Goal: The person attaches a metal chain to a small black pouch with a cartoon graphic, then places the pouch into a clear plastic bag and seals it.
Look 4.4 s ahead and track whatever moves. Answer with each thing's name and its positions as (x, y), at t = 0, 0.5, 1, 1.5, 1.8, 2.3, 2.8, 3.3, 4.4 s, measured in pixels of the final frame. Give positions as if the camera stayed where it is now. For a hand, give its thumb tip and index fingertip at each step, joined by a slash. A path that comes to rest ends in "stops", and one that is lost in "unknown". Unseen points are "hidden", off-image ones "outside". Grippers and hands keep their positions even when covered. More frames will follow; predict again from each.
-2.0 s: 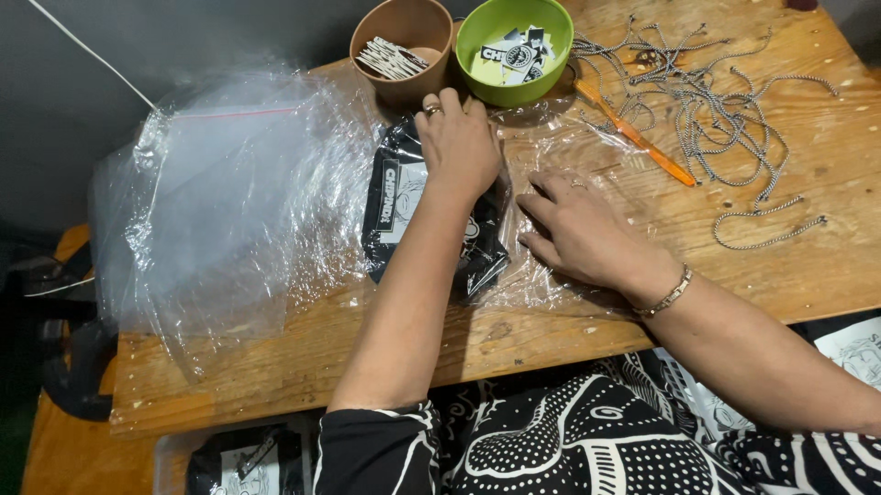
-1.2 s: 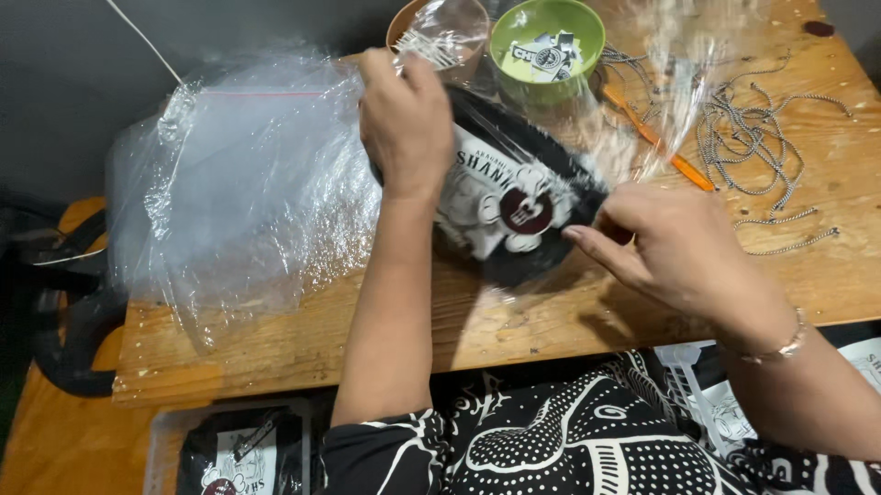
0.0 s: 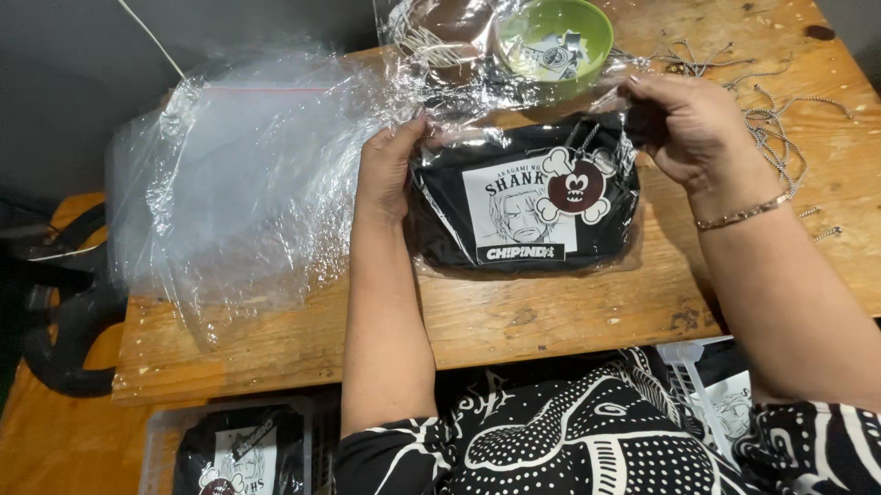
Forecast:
black pouch with cartoon graphic: (524, 197) (536, 198) (529, 204) (538, 79) (547, 148) (537, 200) (538, 199) (537, 197) (524, 202)
clear plastic bag: (520, 140) (533, 143) (528, 150) (532, 62) (548, 119) (541, 186) (540, 188) (537, 190) (529, 198)
left hand: (425, 120)/(427, 127) (436, 132)/(426, 138) (459, 143)/(447, 140) (408, 86)/(406, 72) (439, 144)/(441, 136) (445, 181)/(444, 194) (440, 147)/(438, 166) (416, 188)/(407, 161) (521, 180)/(495, 141)
right hand: (629, 84)/(620, 79) (639, 91)/(639, 96) (620, 99)/(634, 107) outside (671, 93)/(673, 83) (641, 183)/(633, 175) (625, 147)/(617, 160) (616, 143)/(621, 148) (518, 200)/(537, 146)

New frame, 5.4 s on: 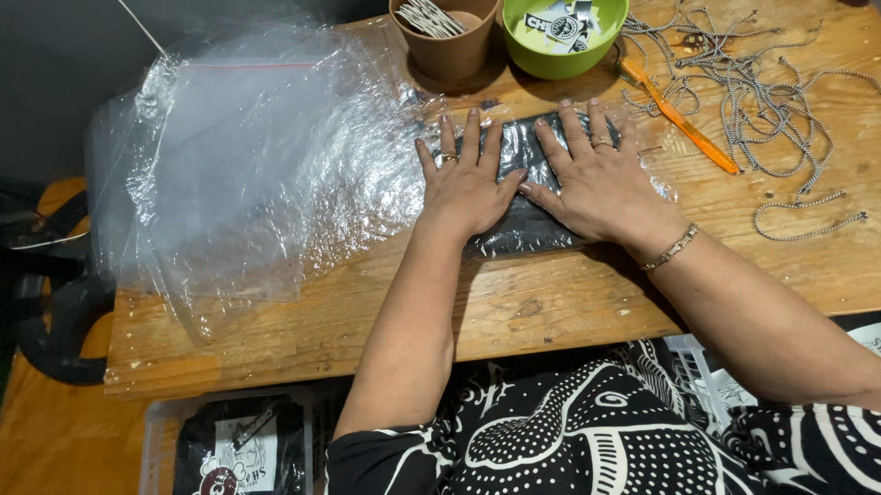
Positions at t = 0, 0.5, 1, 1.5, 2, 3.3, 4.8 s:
left hand: (523, 170)/(497, 126) (530, 169)/(498, 119) (522, 176)/(496, 129) (478, 165)/(446, 133) (571, 160)/(525, 116) (515, 177)/(507, 126) (513, 153)/(499, 115)
right hand: (521, 188)/(540, 128) (524, 166)/(542, 105) (516, 177)/(519, 125) (510, 183)/(518, 127) (536, 182)/(522, 132) (508, 188)/(525, 144) (517, 180)/(529, 127)

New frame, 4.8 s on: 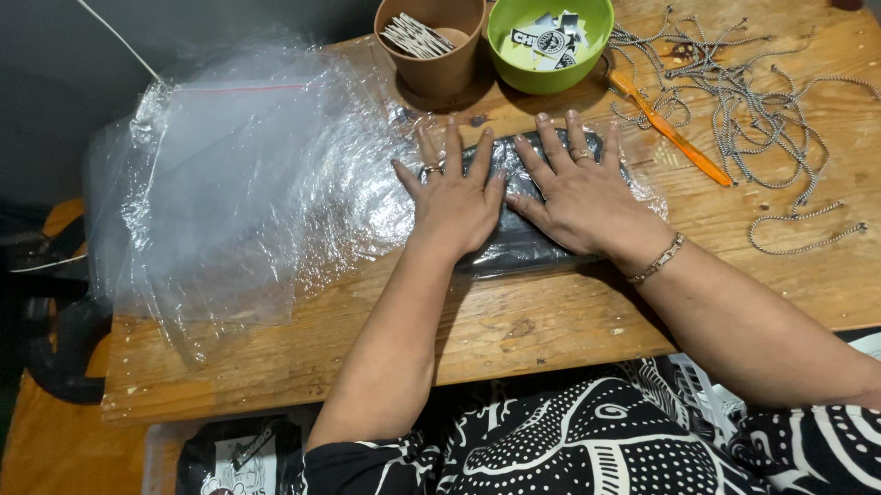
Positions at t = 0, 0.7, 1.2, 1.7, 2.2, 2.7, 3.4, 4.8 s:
black pouch with cartoon graphic: (523, 202) (523, 202) (519, 180) (546, 137) (546, 121) (527, 184) (521, 184) (528, 177)
clear plastic bag: (530, 198) (530, 199) (523, 177) (546, 140) (550, 124) (530, 185) (526, 186) (528, 179)
left hand: (503, 172)/(488, 132) (503, 170)/(483, 129) (472, 125)/(484, 117) (495, 200)/(506, 134) (437, 114)/(442, 111) (445, 170)/(411, 174) (558, 217)/(500, 133) (531, 190)/(508, 142)
right hand: (507, 198)/(519, 144) (560, 282)/(519, 199) (565, 188)/(559, 184) (651, 102)/(647, 87) (665, 91)/(698, 9) (594, 150)/(610, 109) (579, 113)/(570, 82) (535, 174)/(549, 128)

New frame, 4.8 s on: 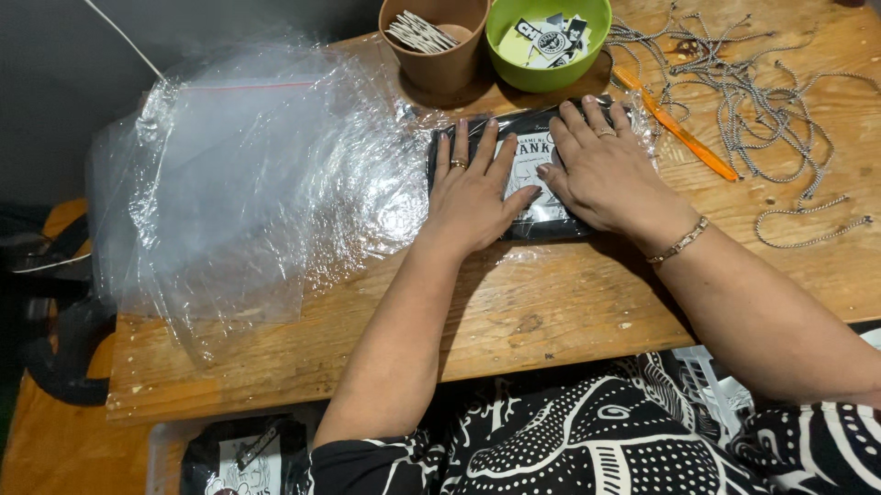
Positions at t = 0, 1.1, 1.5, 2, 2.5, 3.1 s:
left hand: (537, 185)/(513, 139) (502, 170)/(482, 132) (503, 170)/(481, 133) (544, 168)/(521, 134) (530, 188)/(513, 143) (510, 173)/(481, 134)
right hand: (540, 169)/(554, 124) (524, 183)/(553, 131) (541, 169)/(570, 120) (541, 169)/(566, 119) (527, 177)/(541, 133) (533, 180)/(539, 131)

